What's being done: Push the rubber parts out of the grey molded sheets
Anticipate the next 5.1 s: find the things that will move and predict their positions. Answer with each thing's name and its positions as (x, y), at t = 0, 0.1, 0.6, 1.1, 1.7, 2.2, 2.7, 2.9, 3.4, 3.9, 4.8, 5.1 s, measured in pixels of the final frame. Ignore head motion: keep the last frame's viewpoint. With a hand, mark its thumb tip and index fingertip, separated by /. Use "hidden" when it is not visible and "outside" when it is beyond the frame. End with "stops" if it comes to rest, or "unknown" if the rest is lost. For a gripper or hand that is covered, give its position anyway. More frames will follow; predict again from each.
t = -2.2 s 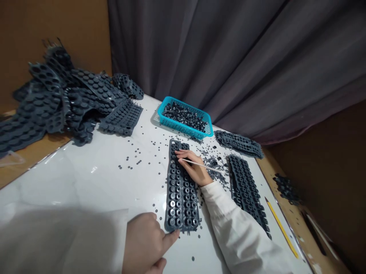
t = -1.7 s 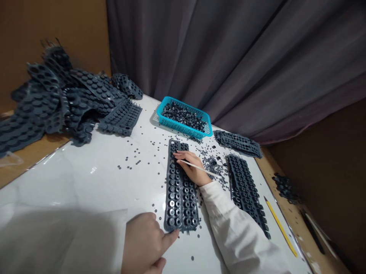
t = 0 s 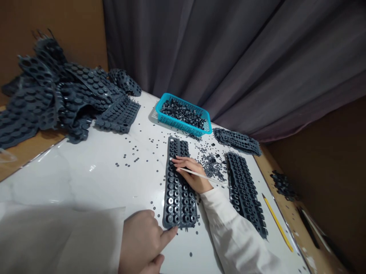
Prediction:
thin white stick tool: (200, 176) (200, 177) (207, 174) (208, 188) (205, 196) (215, 189) (211, 198) (209, 203) (217, 197) (212, 204) (215, 208) (219, 221)
right hand: (178, 169)/(175, 168) (178, 168)/(174, 168) (187, 160)/(183, 158) (179, 179)/(176, 177) (178, 178)/(175, 178) (186, 171)/(184, 169) (178, 186)/(176, 184) (179, 186)/(175, 184) (185, 180)/(183, 179) (179, 194)/(177, 193) (180, 201)/(178, 199) (183, 196)/(181, 194)

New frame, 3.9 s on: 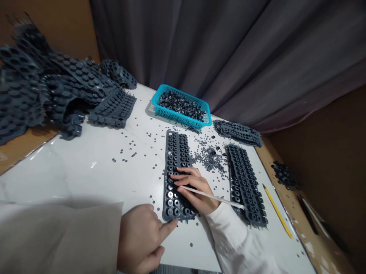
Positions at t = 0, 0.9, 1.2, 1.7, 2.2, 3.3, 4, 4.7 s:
thin white stick tool: (212, 196) (215, 201) (219, 213) (214, 209) (222, 206) (226, 214) (220, 229) (223, 226)
right hand: (178, 187)/(176, 186) (179, 194)/(177, 193) (182, 189)/(179, 188) (179, 199)/(176, 196) (188, 187)/(184, 184) (191, 190)/(187, 187) (179, 214)/(175, 211) (184, 213)/(180, 209)

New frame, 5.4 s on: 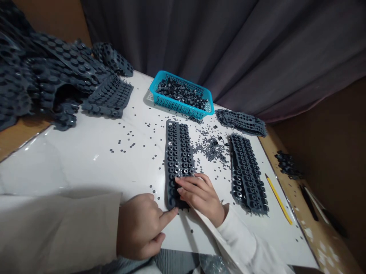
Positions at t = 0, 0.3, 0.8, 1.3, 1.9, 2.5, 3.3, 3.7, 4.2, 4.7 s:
thin white stick tool: (218, 239) (229, 211) (223, 228) (233, 225) (222, 235) (219, 261) (230, 234) (226, 235) (222, 245) (229, 257)
left hand: (158, 234)/(177, 210) (158, 233)/(177, 210) (158, 235)/(173, 215) (158, 231)/(178, 209) (161, 219)/(168, 213) (160, 220)/(164, 217) (161, 221)/(168, 216) (162, 220)/(166, 216) (162, 221)/(166, 217) (161, 221)/(171, 212)
right hand: (181, 192)/(179, 192) (188, 198)/(184, 194) (179, 213)/(176, 210) (194, 187)/(190, 184) (182, 221)/(178, 214) (177, 215)/(175, 217) (183, 217)/(180, 212) (181, 221)/(179, 217) (178, 216)/(177, 215) (190, 198)/(183, 190)

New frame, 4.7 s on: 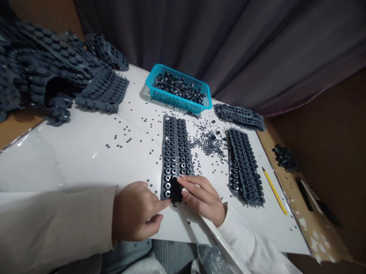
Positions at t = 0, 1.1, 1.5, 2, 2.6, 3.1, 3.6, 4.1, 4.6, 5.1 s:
thin white stick tool: (224, 245) (253, 183) (247, 181) (246, 180) (235, 174) (233, 174) (227, 173) (225, 172) (250, 162) (268, 154)
grey molded rubber sheet: (177, 158) (206, 107) (214, 77) (219, 89) (240, 97) (244, 88) (245, 97) (243, 114) (340, 133) (329, 204)
left hand: (158, 213)/(169, 205) (230, 76)/(219, 79) outside outside outside outside/(314, 2) (323, 10)/(305, 16) (298, 41)/(289, 42) outside/(365, 154) (229, 178)/(235, 167)
right hand: (186, 191)/(179, 183) (232, 160)/(224, 159) (233, 162)/(223, 160) (231, 160)/(223, 157) (234, 158)/(224, 160) (231, 160)/(228, 162) (221, 159)/(228, 161) (220, 159)/(228, 160) unknown

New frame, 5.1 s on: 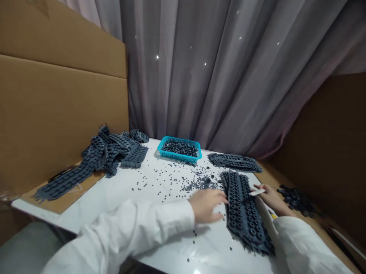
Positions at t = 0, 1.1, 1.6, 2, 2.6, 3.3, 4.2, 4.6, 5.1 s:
thin white stick tool: (257, 192) (191, 169) (213, 163) (196, 169) (216, 262) outside (216, 267) outside outside
grey molded rubber sheet: (134, 156) (166, 174) (182, 196) stops
left hand: (218, 212)/(221, 201) (169, 164)/(173, 156) (168, 201)/(166, 187) (172, 213)/(178, 199) outside/(191, 252) (176, 270)/(191, 248) stops
right hand: (250, 186)/(262, 189) (184, 165)/(185, 174) (194, 159)/(203, 160) (189, 164)/(197, 166) (195, 241)/(187, 228) (191, 245)/(187, 235) (194, 246)/(189, 236) (192, 244)/(187, 238) (193, 240)/(187, 230)

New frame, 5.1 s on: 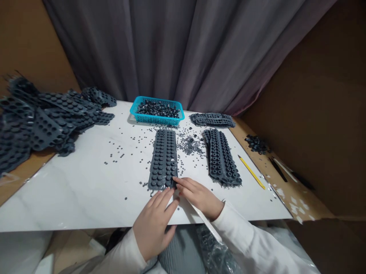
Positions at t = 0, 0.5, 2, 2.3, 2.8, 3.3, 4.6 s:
thin white stick tool: (201, 216) (204, 200) (200, 198) (201, 186) (199, 182) (209, 174) (208, 177)
left hand: (169, 219)/(180, 199) (168, 220)/(179, 200) (173, 220)/(180, 201) (172, 220)/(180, 200) (172, 220)/(180, 201) (168, 222)/(178, 201) (173, 174)/(172, 177)
right hand: (181, 194)/(174, 188) (183, 193)/(177, 185) (182, 179)/(175, 174) (182, 176)/(178, 171) (183, 167)/(178, 164) (190, 166)/(187, 164) (182, 177)/(184, 178)

